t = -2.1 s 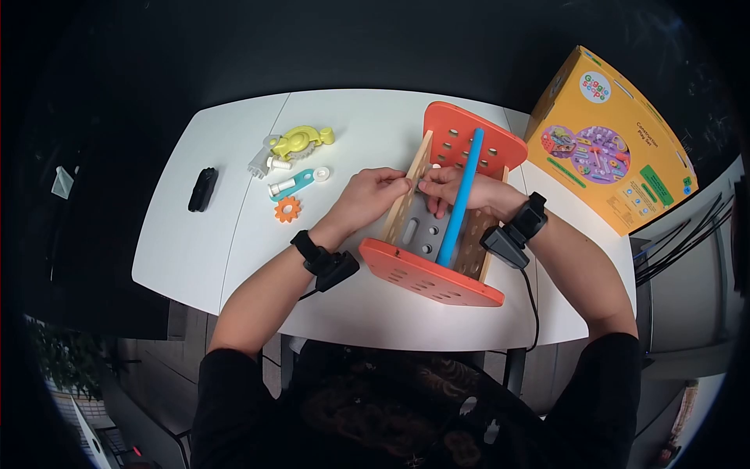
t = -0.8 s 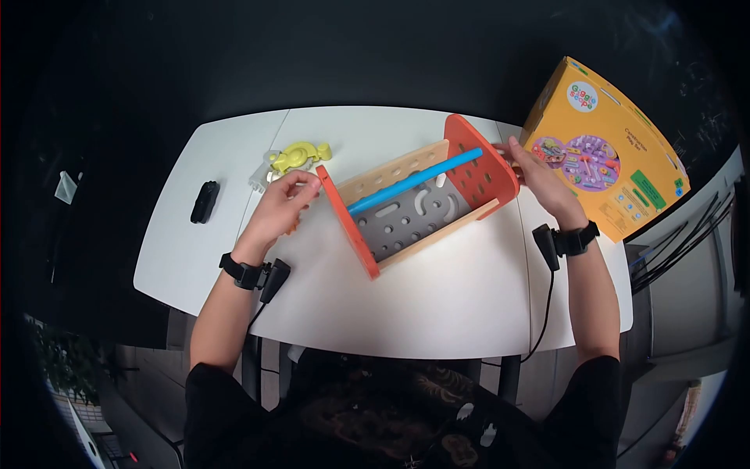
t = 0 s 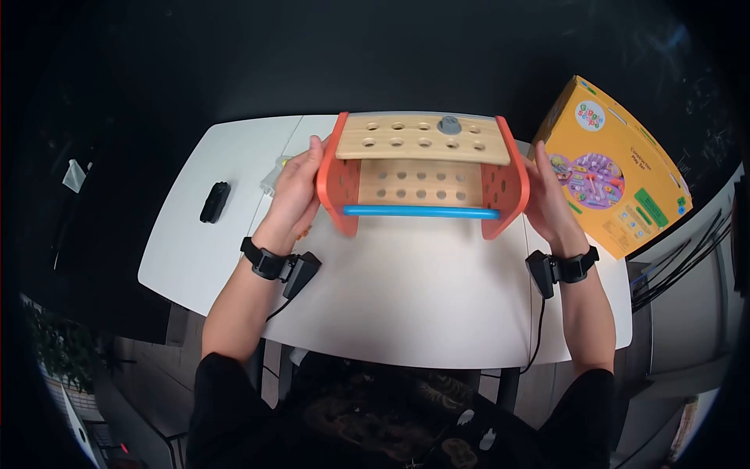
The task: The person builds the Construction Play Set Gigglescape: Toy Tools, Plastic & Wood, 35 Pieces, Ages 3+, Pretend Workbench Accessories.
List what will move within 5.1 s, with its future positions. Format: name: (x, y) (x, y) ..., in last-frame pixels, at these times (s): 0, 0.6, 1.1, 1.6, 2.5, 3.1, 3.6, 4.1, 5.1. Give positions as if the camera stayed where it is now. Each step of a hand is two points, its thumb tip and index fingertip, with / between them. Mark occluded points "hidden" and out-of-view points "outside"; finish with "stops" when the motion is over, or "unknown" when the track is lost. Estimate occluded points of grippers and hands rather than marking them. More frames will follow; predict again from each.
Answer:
wooden toy toolbox with orange ends and blue handle: (422, 172) (437, 171) (438, 189) (440, 192) (440, 192) (440, 192) (440, 192) (440, 192) (448, 194)
orange toy gear: (295, 227) (295, 227) (295, 227) (295, 227) (297, 228) (312, 222) (344, 233) (379, 254) (429, 234)
long white toy bolt: (292, 206) (292, 206) (292, 206) (295, 204) (281, 204) (286, 229) (343, 237) (384, 243) (426, 239)
left hand: (316, 133)/(345, 137) (356, 184)/(354, 150) (355, 216)/(366, 190) (292, 201)/(291, 192) (277, 212)/(274, 200) (282, 235)/(277, 223) (350, 257)/(333, 214) (386, 269)/(372, 241) (434, 251)/(442, 188)
right hand: (537, 139)/(494, 153) (499, 212)/(511, 173) (501, 234)/(514, 212) (479, 227)/(486, 212) (304, 239)/(303, 227) (325, 221)/(325, 207) (361, 241)/(345, 225) (389, 272)/(381, 251) (437, 242)/(440, 240)

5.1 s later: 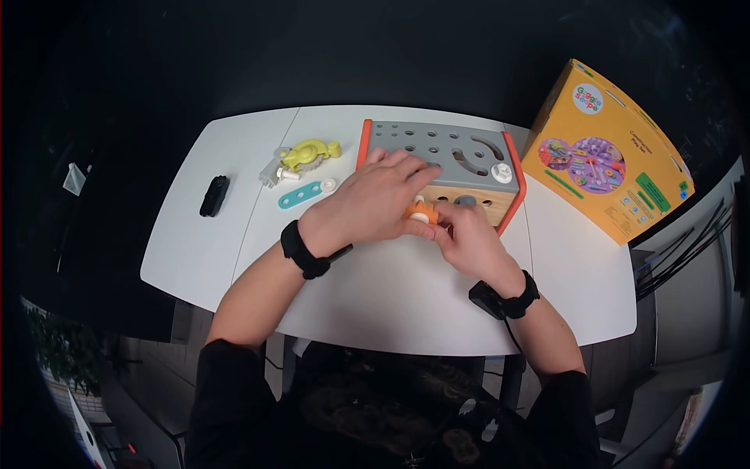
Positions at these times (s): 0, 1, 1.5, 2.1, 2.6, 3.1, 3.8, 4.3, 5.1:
wooden toy toolbox with orange ends and blue handle: (443, 176) (434, 172) (432, 174) (426, 184) (422, 186) (421, 187) (420, 187) (426, 188) (432, 188)
orange toy gear: (422, 213) (406, 206) stops
yellow-green toy circular saw: (302, 156) (302, 156) (306, 155) (300, 117) (342, 86) (362, 112) (350, 128) stops
short white toy bolt: (288, 175) (288, 175) (288, 175) (288, 175) (288, 175) hidden hidden (287, 177) (353, 175)
left hand: (430, 234)/(437, 170) (369, 169)/(392, 152) (278, 160)/(283, 141) (270, 130)/(274, 107) (329, 107)/(327, 70) (358, 129)/(358, 93) (332, 138)/(342, 97) (284, 180)/(289, 168) (359, 178)/(357, 169)
right hand: (433, 225)/(437, 223) (468, 197)/(468, 187) (480, 167)/(483, 148) (477, 174)/(473, 153) (472, 174)/(468, 153) unknown

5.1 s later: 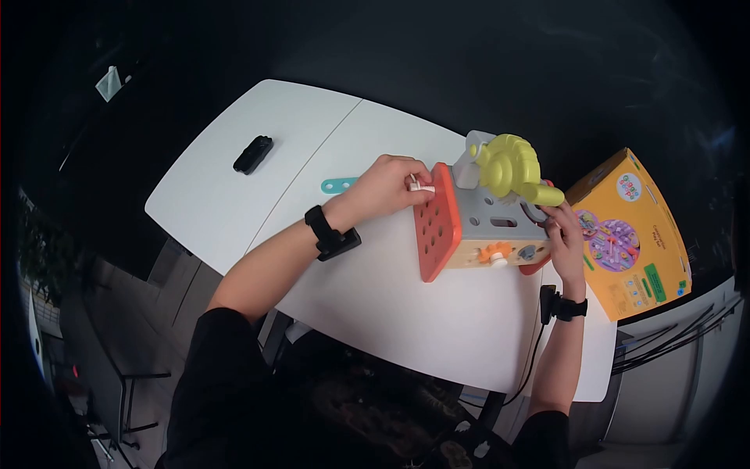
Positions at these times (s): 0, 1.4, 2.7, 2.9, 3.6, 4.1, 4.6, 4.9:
orange toy gear: (496, 253) (498, 198) (476, 191) stops
long white toy bolt: (499, 261) (504, 192) (479, 183) stops
yellow-green toy circular saw: (506, 168) (480, 118) (454, 149) stops
short white toy bolt: (422, 186) hidden (415, 218) (415, 218) hidden hidden (414, 217) (414, 217)
white toy nut: hidden hidden hidden hidden (448, 192) (455, 229) (441, 229) (435, 225)
left hand: (426, 191)/(425, 182) (437, 197)/(430, 169) (380, 183)/(386, 171) (374, 185)/(384, 178) (438, 202)/(451, 180) (445, 218)/(458, 202) (398, 214)/(403, 204) (398, 212)/(404, 204)
right hand: (551, 218)/(540, 203) (561, 235)/(553, 223) (561, 242)/(560, 223) (531, 254)/(535, 230) (476, 229)/(474, 202) (461, 237)/(462, 221) (446, 234)/(448, 223) (442, 229)/(443, 218)

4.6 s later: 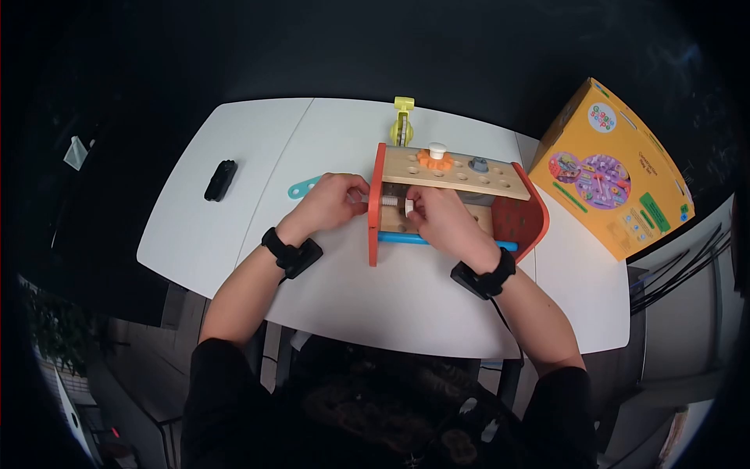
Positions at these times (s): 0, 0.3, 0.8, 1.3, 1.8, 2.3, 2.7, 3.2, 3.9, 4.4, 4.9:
white toy nut: (409, 206) (403, 204) (399, 202) stops
right hand: (414, 210)/(414, 199) (410, 206)/(409, 195) (405, 205)/(403, 198) (406, 203)/(403, 195) (403, 203)/(399, 193) (403, 207)/(402, 201) stops

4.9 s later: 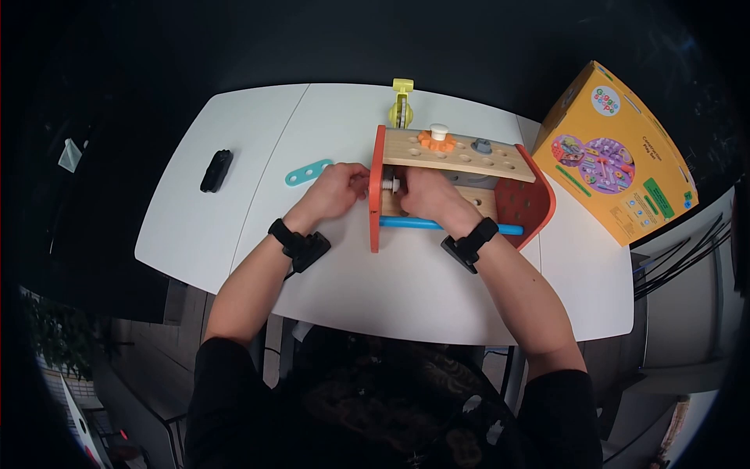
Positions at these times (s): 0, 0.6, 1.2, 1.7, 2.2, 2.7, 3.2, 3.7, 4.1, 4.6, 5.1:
short white toy bolt: (386, 184) (385, 185) (385, 184) (384, 189) (377, 194) stops

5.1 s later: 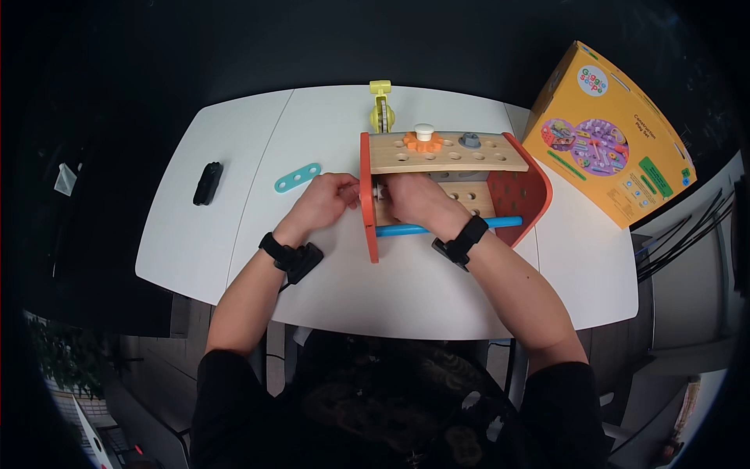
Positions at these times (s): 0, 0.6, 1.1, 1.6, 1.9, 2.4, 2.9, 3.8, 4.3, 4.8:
short white toy bolt: (361, 196) (361, 196) (361, 196) (360, 195) (360, 196) (360, 196) (360, 196) (371, 192) (377, 190) (377, 191)
right hand: (391, 194)/(385, 182) (389, 197)/(383, 182) (390, 196)/(383, 182) (388, 194)/(381, 180) (390, 196)/(387, 188) (385, 194)/(384, 183) (386, 195)/(382, 181) (388, 193)/(384, 180) (401, 193)/(407, 196) (568, 157)/(560, 145)

